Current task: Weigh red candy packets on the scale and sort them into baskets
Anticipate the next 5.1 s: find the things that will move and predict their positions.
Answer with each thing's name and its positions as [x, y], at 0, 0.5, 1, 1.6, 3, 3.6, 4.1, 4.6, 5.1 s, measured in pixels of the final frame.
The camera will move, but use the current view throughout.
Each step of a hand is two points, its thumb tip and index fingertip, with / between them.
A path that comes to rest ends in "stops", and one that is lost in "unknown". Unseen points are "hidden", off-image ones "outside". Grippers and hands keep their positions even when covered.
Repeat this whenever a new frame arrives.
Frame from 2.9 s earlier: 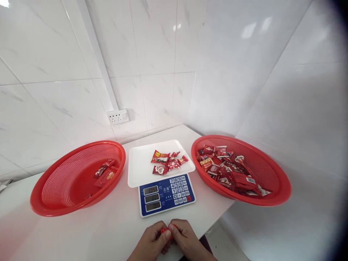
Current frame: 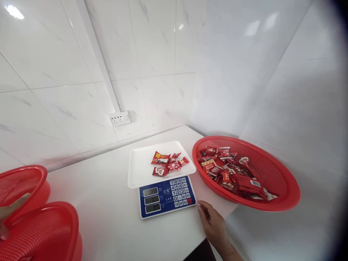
red and yellow packet: [160, 159] [160, 159] [160, 159] [160, 159] [162, 158] [125, 148] [107, 176] stops
red polka-dot packet: [173, 166] [173, 166] [173, 166] [173, 166] [173, 166] [173, 166] [177, 165] [173, 193] [169, 205]
right hand: [200, 208]/[198, 203] [200, 208]/[196, 204] [199, 208]/[196, 203] [200, 204]/[198, 199] [201, 194]/[199, 198] [201, 194]/[199, 199] [201, 194]/[199, 199] [196, 196]/[190, 195] [171, 196]/[172, 205]

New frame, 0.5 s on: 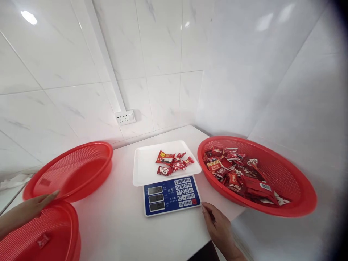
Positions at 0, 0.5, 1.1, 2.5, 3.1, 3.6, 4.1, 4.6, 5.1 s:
red and yellow packet: [165, 158] [165, 158] [165, 158] [166, 157] [130, 146] [112, 173] stops
red polka-dot packet: [178, 165] [178, 165] [178, 165] [178, 165] [178, 165] [181, 165] [177, 192] [174, 204] [149, 172]
right hand: [205, 209]/[201, 204] [204, 209]/[201, 204] [205, 205]/[203, 199] [206, 195]/[204, 198] [206, 195]/[203, 200] [206, 195]/[204, 200] [201, 197]/[194, 195] [175, 195]/[177, 204] [149, 163]/[153, 172]

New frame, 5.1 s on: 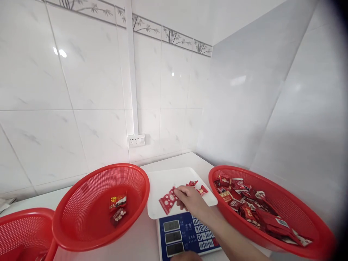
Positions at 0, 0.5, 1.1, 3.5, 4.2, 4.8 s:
red polka-dot packet: [169, 200] [107, 206] stops
bunch of small red candies: [197, 187] [179, 177] [179, 180] [94, 223] stops
right hand: [173, 189]/[176, 200] [176, 179]/[172, 174] [178, 183]/[174, 178] [233, 214]/[220, 192] [247, 196]/[235, 184] [248, 188]/[241, 178]

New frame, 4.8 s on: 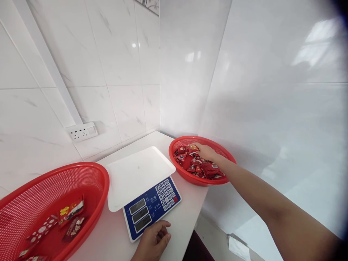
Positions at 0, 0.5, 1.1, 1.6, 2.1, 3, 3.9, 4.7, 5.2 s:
dark red square packet: hidden hidden hidden [153, 158] [114, 178] [127, 176] [131, 175] stops
red and black packet: hidden hidden hidden [163, 157] [155, 159] [145, 166] [142, 167] stops
large red packet with barcode: [210, 168] hidden hidden hidden hidden hidden hidden [164, 158] [210, 155]

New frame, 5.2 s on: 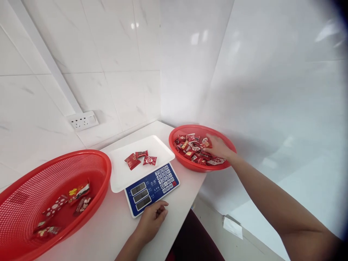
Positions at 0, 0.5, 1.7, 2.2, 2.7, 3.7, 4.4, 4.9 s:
large red packet with barcode: [209, 142] hidden hidden [213, 152] stops
red packet with gold lettering: hidden hidden [190, 143] [159, 149] [134, 171] [134, 171] [134, 171] [138, 170]
red packet with white label: hidden hidden hidden [168, 147] [154, 156] [186, 193] stops
left hand: [167, 210]/[169, 205] [167, 210]/[168, 205] [166, 210]/[169, 206] [166, 211]/[169, 207] [166, 211]/[169, 207] [119, 193]/[118, 187] [100, 198]/[100, 188] [137, 177]/[140, 171]
right hand: [203, 149]/[205, 135] [202, 164]/[192, 150] [193, 143]/[190, 137] [161, 150]/[160, 143] [147, 161]/[148, 153] [183, 193]/[181, 188] stops

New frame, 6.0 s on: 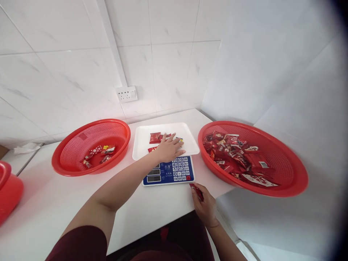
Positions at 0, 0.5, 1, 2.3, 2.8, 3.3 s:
red packet with white label: [197, 191] [196, 191] [165, 205] hidden [162, 204] [160, 207]
left hand: [186, 152]/[185, 143] [173, 207]/[177, 193] [163, 191]/[171, 197] unknown
right hand: [194, 190]/[193, 184] [193, 191]/[194, 182] [180, 207]/[174, 184] [225, 147]/[220, 141] unknown

